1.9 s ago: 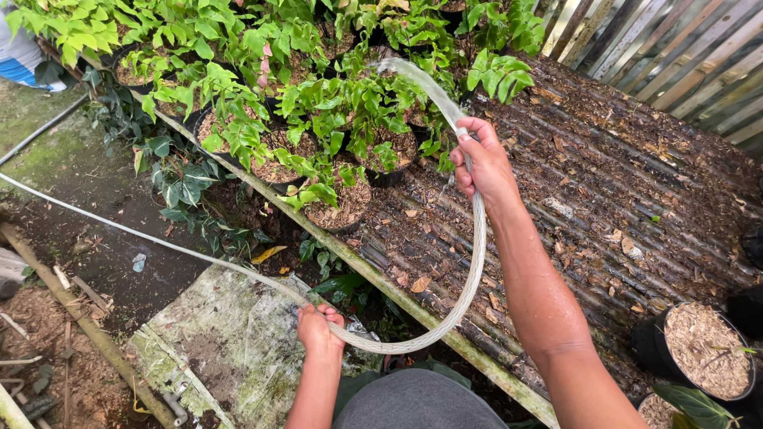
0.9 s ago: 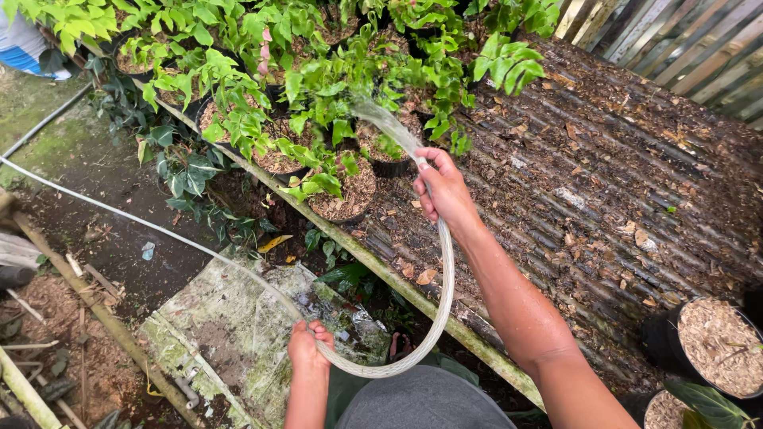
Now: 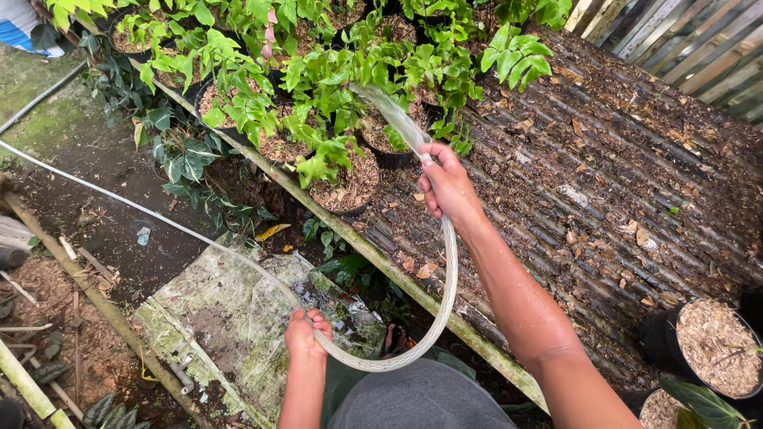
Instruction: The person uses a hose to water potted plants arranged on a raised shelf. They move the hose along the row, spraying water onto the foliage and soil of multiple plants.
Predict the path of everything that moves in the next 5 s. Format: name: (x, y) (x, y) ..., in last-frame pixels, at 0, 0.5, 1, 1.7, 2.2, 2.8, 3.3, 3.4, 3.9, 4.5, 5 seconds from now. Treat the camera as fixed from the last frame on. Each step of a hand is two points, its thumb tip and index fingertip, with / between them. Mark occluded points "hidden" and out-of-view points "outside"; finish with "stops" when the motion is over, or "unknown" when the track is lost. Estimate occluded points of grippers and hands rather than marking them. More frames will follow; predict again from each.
translucent whitish garden hose: (438, 327) (444, 328) (448, 318) (457, 314) (462, 315) (462, 321) (442, 338) (442, 338) (438, 357) (411, 355) (345, 368)
left hand: (298, 310)/(301, 308) (298, 311)/(301, 310) (299, 298)/(300, 300) (303, 296)/(303, 296) (308, 290)/(307, 288) (305, 291)/(307, 291) (300, 308)/(302, 308) (300, 309)/(303, 310) (303, 311)/(303, 310) (275, 317)/(279, 317) (239, 320)/(245, 326)
right hand: (427, 162)/(420, 152) (439, 189)/(442, 167) (480, 166)/(487, 146) (513, 159)/(512, 148) (540, 159)/(538, 151) (527, 162)/(522, 151) (447, 182)/(441, 172) (444, 182)/(437, 174) (410, 205)/(401, 198) (390, 224)/(388, 203) (338, 234)/(347, 211)

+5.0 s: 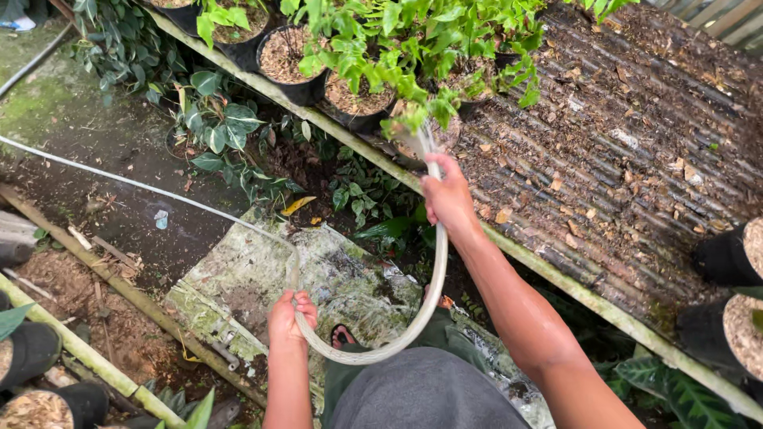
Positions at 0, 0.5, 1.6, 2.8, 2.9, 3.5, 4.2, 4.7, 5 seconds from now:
translucent whitish garden hose: (422, 318) (379, 299) (280, 261) (243, 223) (247, 219) (255, 214) (234, 172) (240, 175) (244, 181)
left hand: (290, 290)/(299, 295) (276, 270)/(283, 276) (247, 216)/(252, 222) (250, 196)/(263, 204) (253, 196)/(267, 204) (267, 208)/(277, 212) (236, 174)/(256, 192) (235, 192)/(243, 209) (241, 200)/(252, 217)
right hand: (425, 182)/(429, 159) (386, 171)/(395, 146) (306, 138)/(319, 127) (285, 97)/(301, 91) (283, 88)/(299, 81) (275, 59)/(297, 55) (266, 68)/(290, 62) (268, 87)/(292, 81) (271, 86)/(285, 72)

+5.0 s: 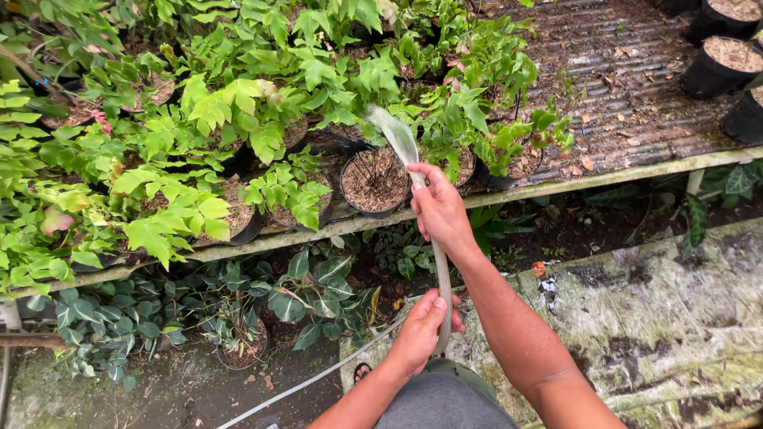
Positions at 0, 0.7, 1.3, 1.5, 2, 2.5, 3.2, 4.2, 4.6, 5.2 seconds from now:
right hand: (414, 186)/(408, 169) (428, 184)/(420, 172) (408, 186)/(402, 172) (407, 183)/(402, 168) (412, 180)/(405, 166) (409, 181)/(403, 167) (409, 180)/(401, 166) (433, 178)/(427, 162) (430, 179)/(426, 164) (427, 182)/(424, 166)

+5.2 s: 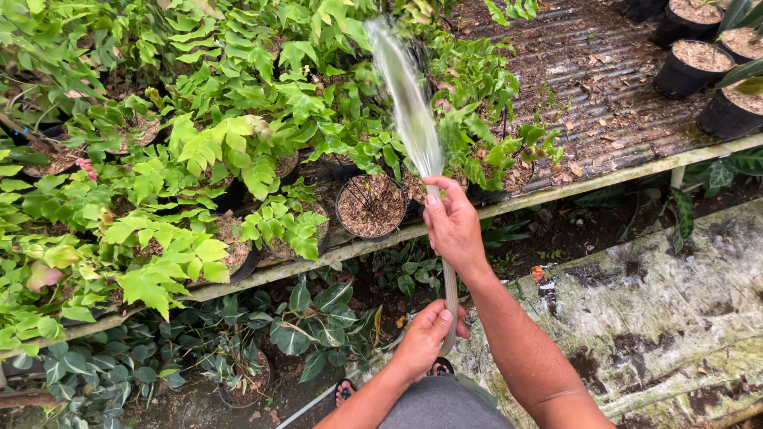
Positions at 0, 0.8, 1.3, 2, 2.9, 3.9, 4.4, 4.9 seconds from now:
translucent whitish garden hose: (451, 285) (453, 291) (409, 260) (398, 209) (407, 230) (425, 228) (399, 262) (424, 267)
left hand: (449, 310)/(463, 315) (450, 314)/(465, 323) (401, 299)/(418, 310) (398, 238)/(413, 247) (416, 279)/(424, 286) (423, 274)/(435, 285) (388, 297)/(401, 309) (414, 320)/(420, 331)
right hand: (428, 197)/(423, 182) (433, 204)/(430, 187) (399, 164)/(394, 153) (394, 34)/(395, 38) (377, 93)/(376, 88) (395, 89)/(397, 63) (434, 78)/(429, 54) (415, 291)/(412, 275)

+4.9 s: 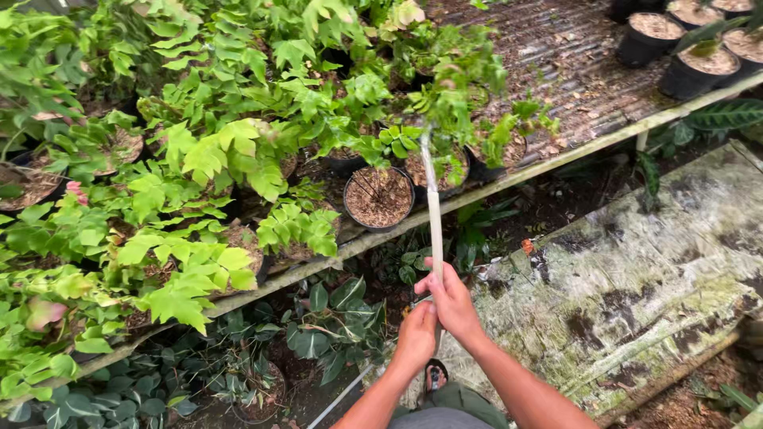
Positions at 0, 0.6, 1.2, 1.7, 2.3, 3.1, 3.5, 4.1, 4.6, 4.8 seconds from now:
translucent whitish garden hose: (438, 253) (497, 285) (518, 310) (508, 316) (511, 310) (475, 276) (434, 251) (370, 264) (359, 259) (355, 240)
left hand: (434, 305)/(440, 315) (432, 299)/(435, 296) (463, 305)/(466, 301) (456, 303)/(460, 300) (452, 301)/(455, 296) (446, 306)/(449, 301) (428, 313)/(430, 308) (378, 330)/(380, 324) (320, 353)/(325, 347) (325, 354)/(330, 348)
right hand: (433, 277)/(428, 262) (501, 302)/(495, 318) (523, 324)/(517, 340) (520, 329)/(517, 344) (520, 324)/(519, 339) (482, 291)/(480, 307) (439, 266)/(439, 283) (368, 286)/(369, 288) (351, 276)/(353, 283) (349, 261)/(351, 268)

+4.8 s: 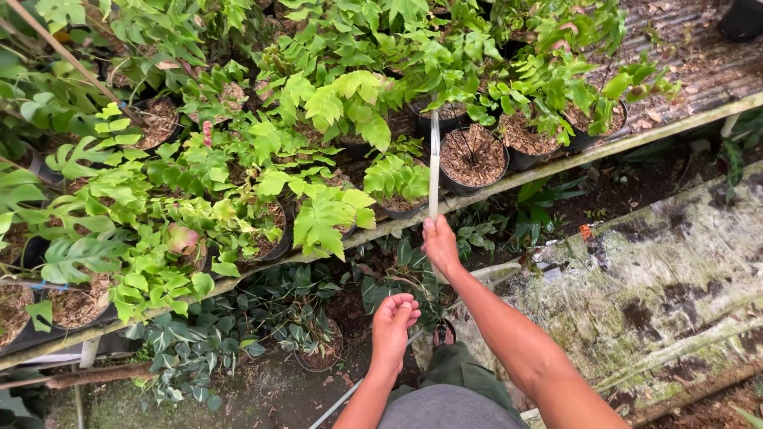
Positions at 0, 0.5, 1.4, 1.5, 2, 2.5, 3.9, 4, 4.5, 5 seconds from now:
translucent whitish garden hose: (434, 200) (436, 176) (439, 161) (439, 152) (433, 180) (451, 159) (476, 159) (483, 154) (535, 80) (544, 23)
left hand: (408, 303)/(412, 298) (418, 289)/(423, 285) (431, 282)/(435, 277) (432, 281)/(436, 277) (440, 278)/(443, 273) (449, 267)/(452, 263) (476, 206)/(479, 195) (486, 197)/(492, 197) (518, 147)/(522, 136) (543, 96)/(530, 68)
right hand: (427, 220)/(427, 227) (431, 190)/(431, 200) (436, 175)/(436, 187) (436, 166)/(434, 178) (407, 97)/(407, 117) (429, 63)/(428, 79) (462, 57)/(451, 46) (468, 53)/(464, 34) outside outside

